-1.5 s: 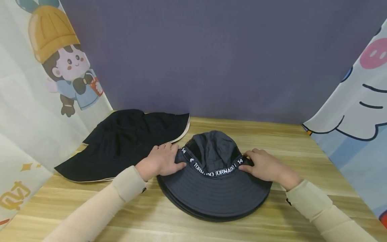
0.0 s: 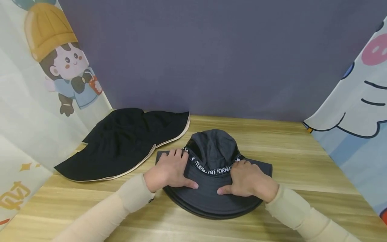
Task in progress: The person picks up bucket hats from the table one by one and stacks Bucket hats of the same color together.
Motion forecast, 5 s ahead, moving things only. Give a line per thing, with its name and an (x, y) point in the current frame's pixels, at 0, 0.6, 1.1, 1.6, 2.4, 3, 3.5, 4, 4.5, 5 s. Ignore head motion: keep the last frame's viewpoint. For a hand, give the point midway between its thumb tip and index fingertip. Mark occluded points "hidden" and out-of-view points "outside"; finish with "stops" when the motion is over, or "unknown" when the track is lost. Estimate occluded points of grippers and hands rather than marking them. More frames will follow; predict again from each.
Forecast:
stack of gray lettered bucket hats: (214, 174) (219, 171) (231, 162) (241, 157) (257, 153) (271, 151) (279, 148) (282, 147) stops
black bucket hat with beige trim: (108, 155) (108, 155) (108, 155) (108, 155) (108, 155) (110, 155) (112, 154) (114, 154) (121, 153) (134, 153)
left hand: (193, 170) (180, 153) (153, 141) (126, 130) (102, 141) (89, 151) unknown
right hand: (230, 180) (236, 177) (246, 168) (255, 164) (272, 160) (285, 157) (294, 154) (293, 157) (282, 163) (262, 161)

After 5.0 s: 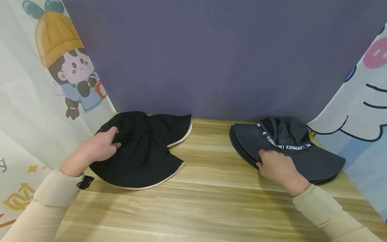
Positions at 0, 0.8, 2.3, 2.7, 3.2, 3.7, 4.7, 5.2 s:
black bucket hat with beige trim: (137, 155) (162, 154) (202, 158) (209, 170) (212, 184) stops
left hand: (118, 139) (144, 138) (178, 146) (185, 156) (189, 166) (190, 182) (186, 178) (172, 151)
right hand: (263, 164) (235, 156) (230, 159) (239, 165) (241, 173) (240, 181) (230, 192) (230, 192)

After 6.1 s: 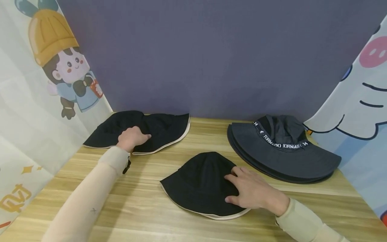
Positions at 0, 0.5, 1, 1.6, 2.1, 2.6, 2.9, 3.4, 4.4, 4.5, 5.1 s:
black bucket hat with beige trim: (161, 132) (161, 132) (161, 132) (161, 130) (164, 127) (170, 126) (176, 126) (182, 125) (191, 129) stops
left hand: (145, 136) (141, 135) (141, 135) (141, 128) (147, 124) (154, 124) (157, 124) (163, 126) (167, 130) (167, 130) (167, 126)

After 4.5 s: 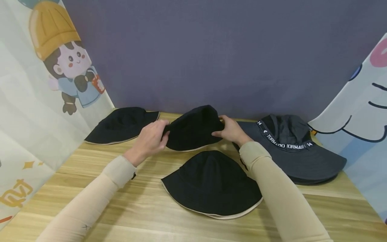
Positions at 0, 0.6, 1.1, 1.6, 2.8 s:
black bucket hat with beige trim: (195, 128) (194, 127) (197, 121) (201, 122) hidden
left hand: (170, 128) (169, 124) (169, 119) (173, 118) unknown
right hand: (217, 124) (218, 122) (224, 119) (233, 122) unknown

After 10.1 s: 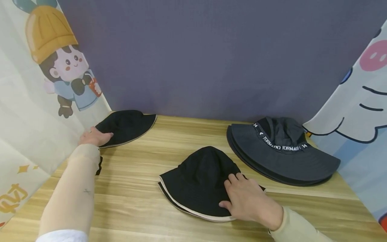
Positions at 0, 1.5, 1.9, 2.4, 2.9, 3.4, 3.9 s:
black bucket hat with beige trim: (122, 128) (130, 131) (141, 132) (154, 134) (163, 135) (170, 135) (175, 135)
left hand: (101, 132) (109, 137) (120, 136) (133, 135) (141, 134) (148, 134) (153, 132)
right hand: (226, 198) (226, 198) (226, 198) (227, 196) (227, 191) (228, 180) (230, 162)

